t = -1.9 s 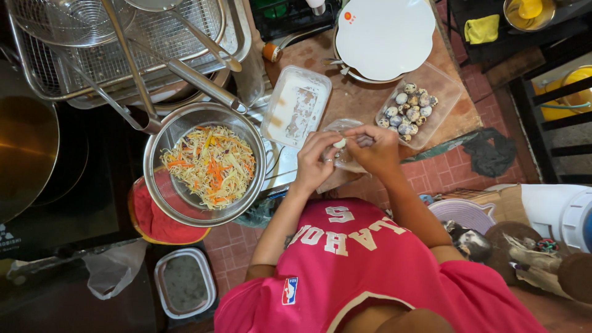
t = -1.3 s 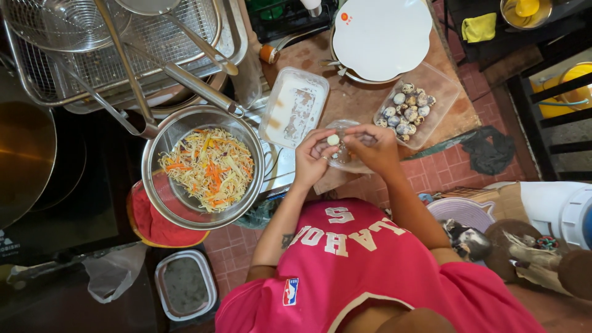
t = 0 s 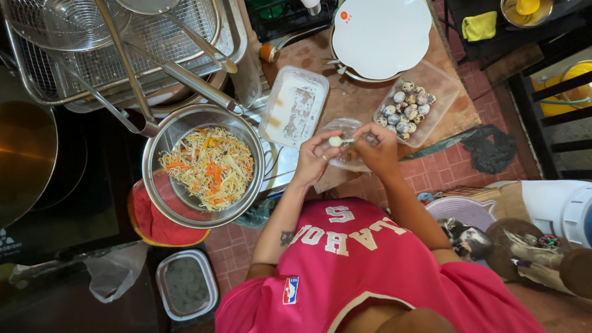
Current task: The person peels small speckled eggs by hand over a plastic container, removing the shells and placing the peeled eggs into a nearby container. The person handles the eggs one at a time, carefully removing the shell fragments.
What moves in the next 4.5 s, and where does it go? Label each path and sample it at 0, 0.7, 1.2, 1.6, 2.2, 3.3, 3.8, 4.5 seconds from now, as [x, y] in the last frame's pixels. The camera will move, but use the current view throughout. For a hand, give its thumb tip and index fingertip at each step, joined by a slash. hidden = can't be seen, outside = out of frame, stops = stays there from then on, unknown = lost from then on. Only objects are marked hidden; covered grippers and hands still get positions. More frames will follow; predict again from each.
right hand: [357, 140]/[356, 137] [346, 139]/[347, 129] [347, 138]/[350, 125] [348, 139]/[348, 132] [352, 140]/[351, 135] [344, 140]/[346, 130] stops

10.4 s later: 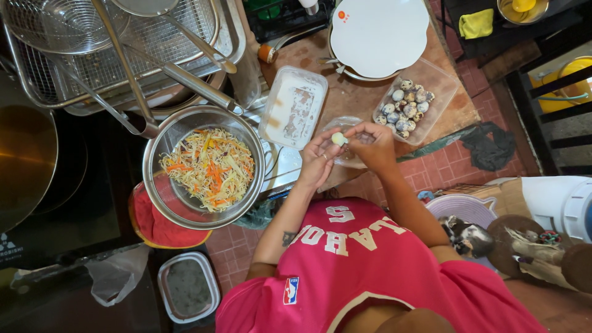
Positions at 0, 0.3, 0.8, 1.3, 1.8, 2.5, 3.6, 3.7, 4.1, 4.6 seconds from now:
peeled quail egg: [338, 139] [336, 139] [335, 137] [336, 137] [335, 140] [338, 143] [340, 139] [341, 139] [343, 136] [330, 126]
left hand: [337, 148]/[338, 130] [333, 148]/[337, 130] [339, 146]/[334, 127] [340, 147]/[334, 127] [341, 147]/[337, 129] [339, 149]/[340, 130] [341, 149]/[344, 131] [342, 148]/[345, 131] [343, 145]/[343, 128] [326, 129]/[330, 119]
right hand: [349, 141]/[347, 135] [360, 135]/[357, 133] [344, 141]/[344, 133] [346, 139]/[345, 131] [344, 143]/[344, 134] [346, 140]/[346, 135] [349, 143]/[354, 141] [351, 144]/[356, 141] stops

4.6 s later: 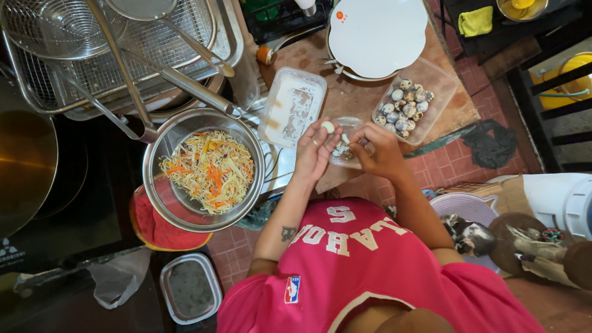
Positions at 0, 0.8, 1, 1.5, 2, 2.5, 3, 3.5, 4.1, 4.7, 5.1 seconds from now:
peeled quail egg: [327, 127] [332, 132] [335, 133] [325, 127] [327, 124] [331, 128] [328, 127] [304, 119] [282, 89] stops
speckled quail egg: hidden hidden hidden hidden hidden hidden hidden hidden [397, 113] [380, 108] [360, 81]
left hand: [323, 130]/[327, 120] [335, 137]/[330, 130] [328, 133]/[329, 131] [314, 126]/[325, 125] [315, 126]/[327, 126] [320, 131]/[329, 129] [318, 131]/[330, 129] [296, 120]/[298, 120] [329, 131]/[330, 124] [338, 135]/[340, 131] [346, 139]/[340, 136]
right hand: [352, 145]/[355, 140] [342, 134]/[342, 128] [345, 131]/[346, 130] [355, 145]/[347, 135] [341, 135]/[343, 127] [340, 132]/[343, 131] [347, 133]/[347, 129] [346, 134]/[351, 134] [395, 119]/[395, 108] [381, 112]/[383, 96] [361, 82]/[361, 70]

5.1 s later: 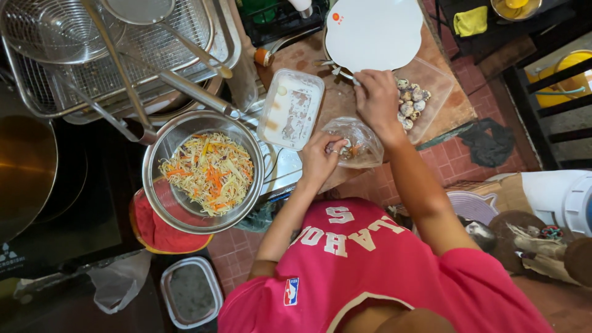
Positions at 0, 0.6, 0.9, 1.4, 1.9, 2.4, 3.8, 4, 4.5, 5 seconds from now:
speckled quail egg: [358, 83] [345, 85] [335, 130] [336, 137] stops
left hand: [345, 141]/[339, 138] [333, 135]/[334, 130] [337, 137]/[335, 122] [336, 144]/[336, 130] [335, 145]/[333, 131] [334, 143]/[335, 127] [336, 143]/[332, 128] [336, 144]/[335, 128] [336, 145]/[335, 131] [333, 141]/[334, 128]
right hand: [359, 84]/[359, 72] [345, 91]/[345, 80] [346, 129]/[338, 120] [344, 136]/[342, 129] [343, 134]/[340, 131] [346, 139]/[347, 132] [345, 135]/[344, 126] [342, 138]/[341, 130] [344, 137]/[342, 133] [344, 137]/[346, 130]

